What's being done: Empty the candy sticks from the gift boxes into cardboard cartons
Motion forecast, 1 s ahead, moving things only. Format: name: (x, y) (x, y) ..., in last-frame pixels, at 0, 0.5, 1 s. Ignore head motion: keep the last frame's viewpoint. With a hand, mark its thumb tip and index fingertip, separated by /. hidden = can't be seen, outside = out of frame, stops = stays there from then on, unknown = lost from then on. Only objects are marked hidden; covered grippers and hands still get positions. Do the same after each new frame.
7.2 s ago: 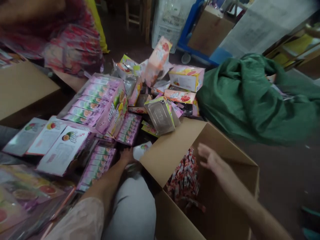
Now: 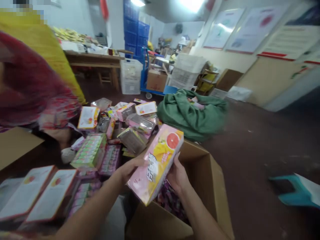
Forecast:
pink and yellow grapefruit gift box: (156, 163) (190, 182) (181, 172)
left hand: (151, 165)/(160, 160) (190, 175)/(186, 156) (180, 159)/(178, 157)

